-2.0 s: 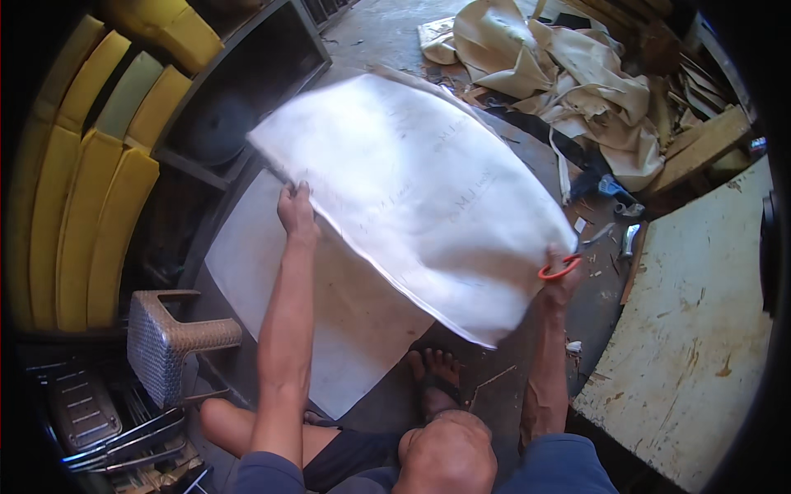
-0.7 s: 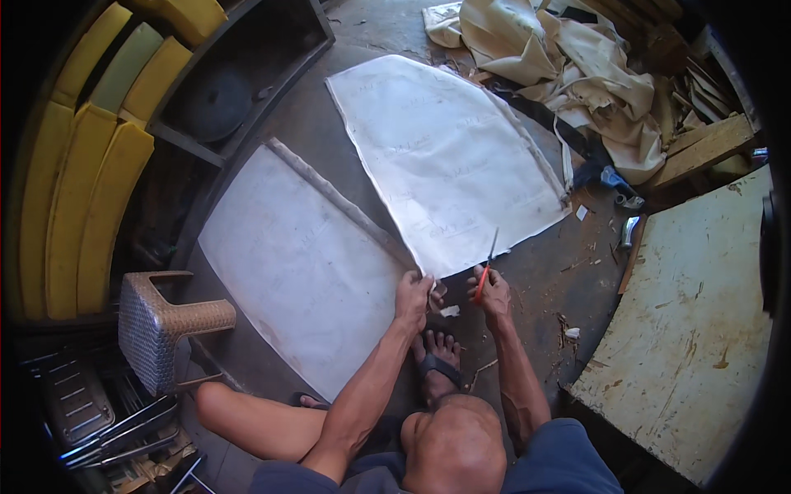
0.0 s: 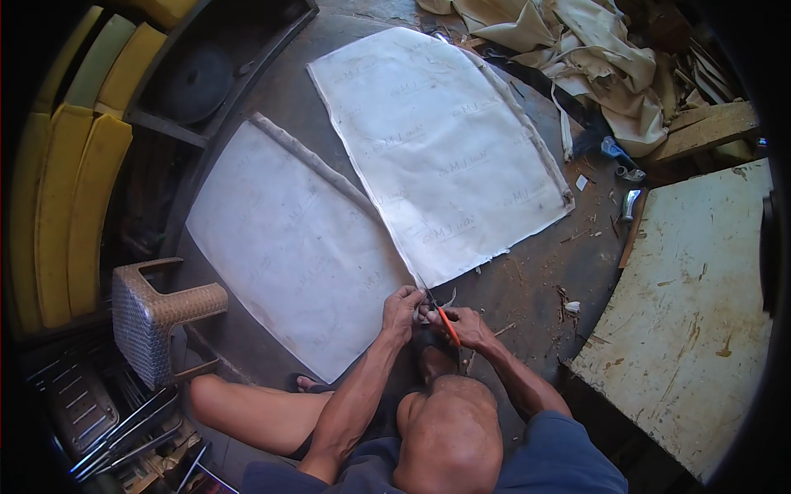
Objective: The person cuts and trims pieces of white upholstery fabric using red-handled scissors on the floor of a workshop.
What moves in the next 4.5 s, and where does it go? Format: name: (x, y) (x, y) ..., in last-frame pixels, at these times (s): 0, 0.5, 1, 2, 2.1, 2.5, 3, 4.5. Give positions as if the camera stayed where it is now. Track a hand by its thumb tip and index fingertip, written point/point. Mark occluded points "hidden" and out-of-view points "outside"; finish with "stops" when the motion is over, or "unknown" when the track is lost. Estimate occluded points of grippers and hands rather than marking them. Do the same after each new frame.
red-handled scissors: (440, 314) (439, 323) (432, 323) (417, 312) (415, 309) (412, 304) (402, 285) (363, 238)
white upholstery fabric panel: (439, 154) (439, 161) (438, 168) (435, 174) (431, 177) (428, 175) (426, 177) (420, 181)
narrow white fabric strip: hidden hidden (412, 302) (402, 307) (401, 308) (399, 309) (399, 307) (382, 291)
left hand: (422, 289)/(422, 293) (420, 304)/(419, 309) (418, 320)/(418, 325) (413, 338)/(413, 342) (413, 341)/(414, 346) (416, 349)/(418, 353) (422, 357)/(422, 363) (418, 373)/(418, 377)
right hand: (431, 315)/(439, 322) (429, 326)/(435, 331) (421, 322)/(426, 329) (408, 308)/(410, 324) (404, 303)/(407, 324) (399, 295)/(409, 316) (392, 276)/(399, 304) (354, 230)/(361, 257)

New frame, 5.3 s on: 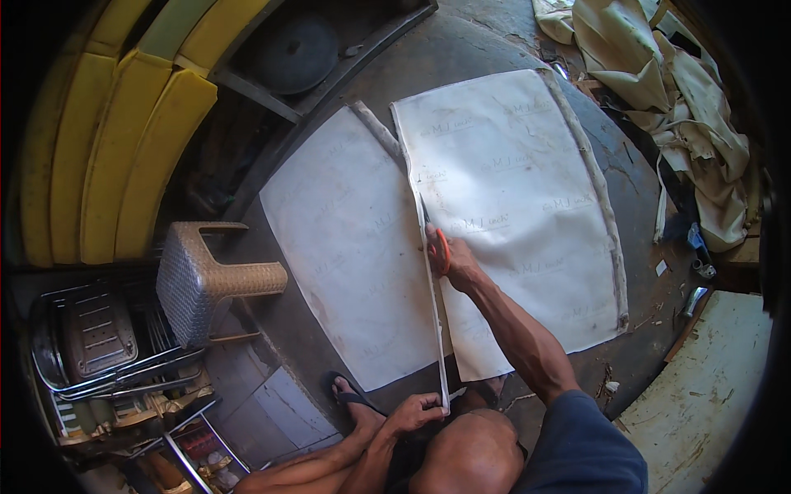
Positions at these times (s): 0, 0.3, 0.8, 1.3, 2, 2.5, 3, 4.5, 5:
red-handled scissors: (435, 238) (429, 223) (421, 201) (413, 175) (403, 154) (396, 138) (386, 115) (701, 275) (536, 260)
white upholstery fabric panel: (510, 216) (508, 215) (500, 211) (501, 208) (499, 201) (497, 200) (491, 197) (487, 211) (408, 206)
narrow white fabric strip: (434, 303) (426, 296) (419, 287) (413, 274) (392, 260) (376, 250) (365, 248) hidden hidden
left hand: (447, 410)/(448, 413) (441, 411)/(442, 412) (433, 413)/(436, 415) (428, 417)/(432, 416) (401, 423)/(401, 426) (380, 424)/(384, 422) (369, 430)/(374, 429) (435, 307)/(418, 305) (326, 288)/(328, 280)
right hand: (428, 224)/(432, 254) (422, 207)/(426, 238) (411, 186)/(414, 215) (406, 160)/(413, 192) (395, 137)/(396, 166) (387, 123)/(387, 152) (380, 99)/(371, 130) (686, 268)/(691, 272) (525, 264)/(535, 263)

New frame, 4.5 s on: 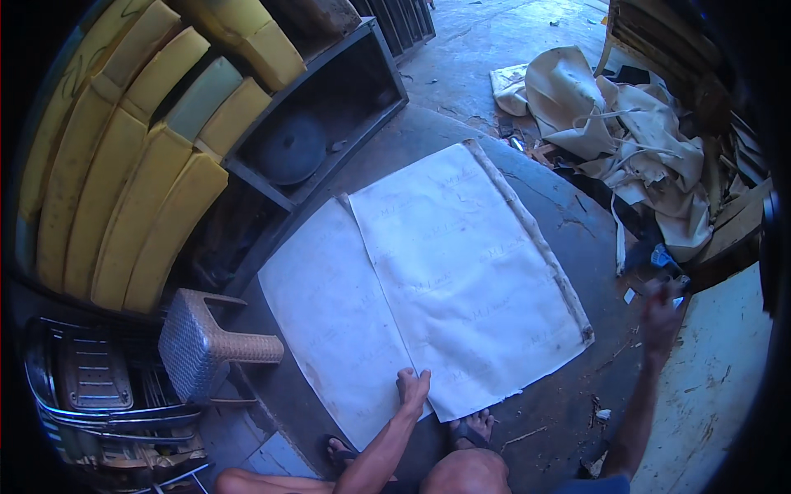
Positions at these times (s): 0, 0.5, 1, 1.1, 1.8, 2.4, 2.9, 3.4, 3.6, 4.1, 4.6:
red-handled scissors: (667, 287) (511, 316) (461, 327) (471, 322) (457, 326) (530, 333) (567, 354) stops
white upholstery fabric panel: (467, 282) (396, 282) (353, 323) (361, 319) (358, 317) (379, 312) (366, 303) stops
cream upholstery cover: (569, 99) (569, 99) (569, 99) (569, 99) (569, 99) (569, 99) (569, 99) (569, 99) (574, 100) (598, 72) (654, 179)
left hand: (425, 371)/(409, 370) (324, 355)/(325, 349) (331, 405)/(324, 404) (336, 395)/(331, 392) (335, 391)/(332, 386) (343, 379)/(330, 372) (500, 274)/(484, 242) (509, 287)/(487, 248) (516, 289)/(495, 252) (517, 282)/(495, 243) (525, 272)/(542, 251)
right hand: (653, 287)/(660, 289) (503, 322)/(512, 320) (460, 333)/(469, 327) (468, 328)/(477, 321) (456, 333)/(466, 326) (530, 343)/(540, 336) (564, 267)/(574, 261) (584, 143)/(576, 132) (606, 142)/(601, 135) (644, 55)/(646, 56) unknown

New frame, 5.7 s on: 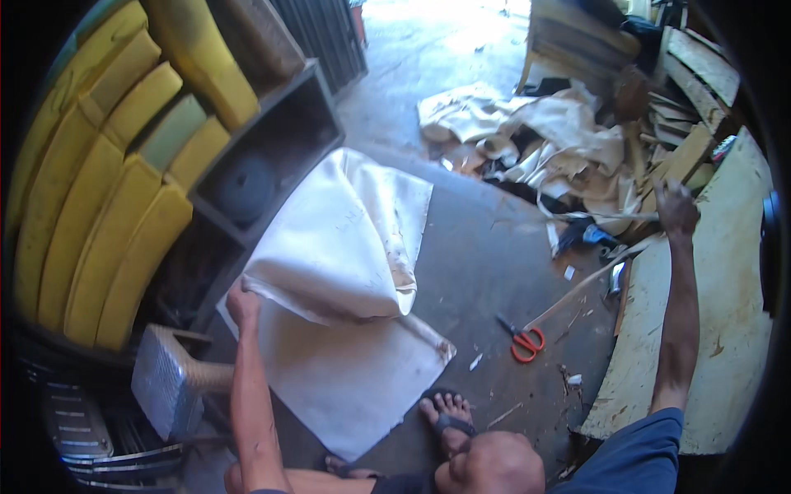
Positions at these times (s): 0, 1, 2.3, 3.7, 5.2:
narrow white fabric strip: (618, 253) (580, 312) stops
cream upholstery cover: (346, 241) (346, 242) (384, 260) (369, 327) (377, 342)
left hand: (244, 284)/(243, 277) (330, 323)/(341, 290) (369, 304)/(376, 294) (297, 359)/(315, 333) (221, 349)/(241, 314)
right hand: (659, 182)/(669, 190) (450, 266)/(439, 254) (436, 420)/(434, 411) (415, 428)/(385, 417) (509, 224)/(509, 222)

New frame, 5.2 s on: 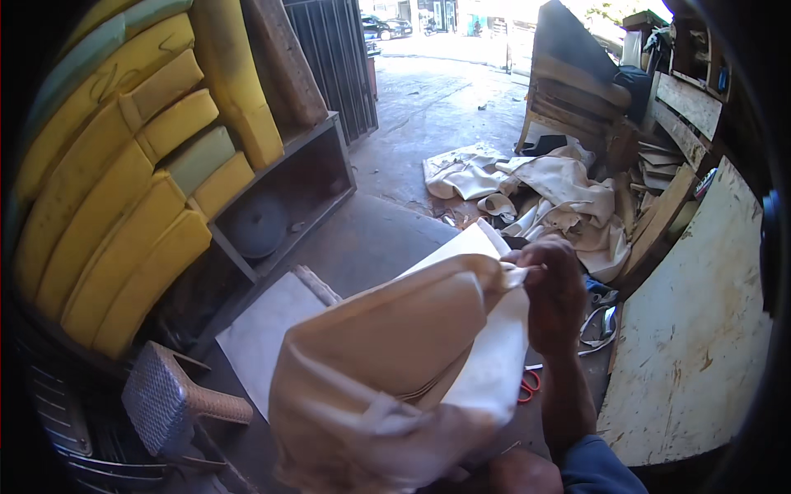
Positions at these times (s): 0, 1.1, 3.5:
cream upholstery cover: (402, 370) (464, 337) (458, 308)
left hand: (244, 367)/(265, 337) (271, 339)/(287, 323) (375, 370)/(373, 370)
right hand: (530, 259)/(529, 258) (618, 212)/(586, 223) (492, 387)/(493, 371)

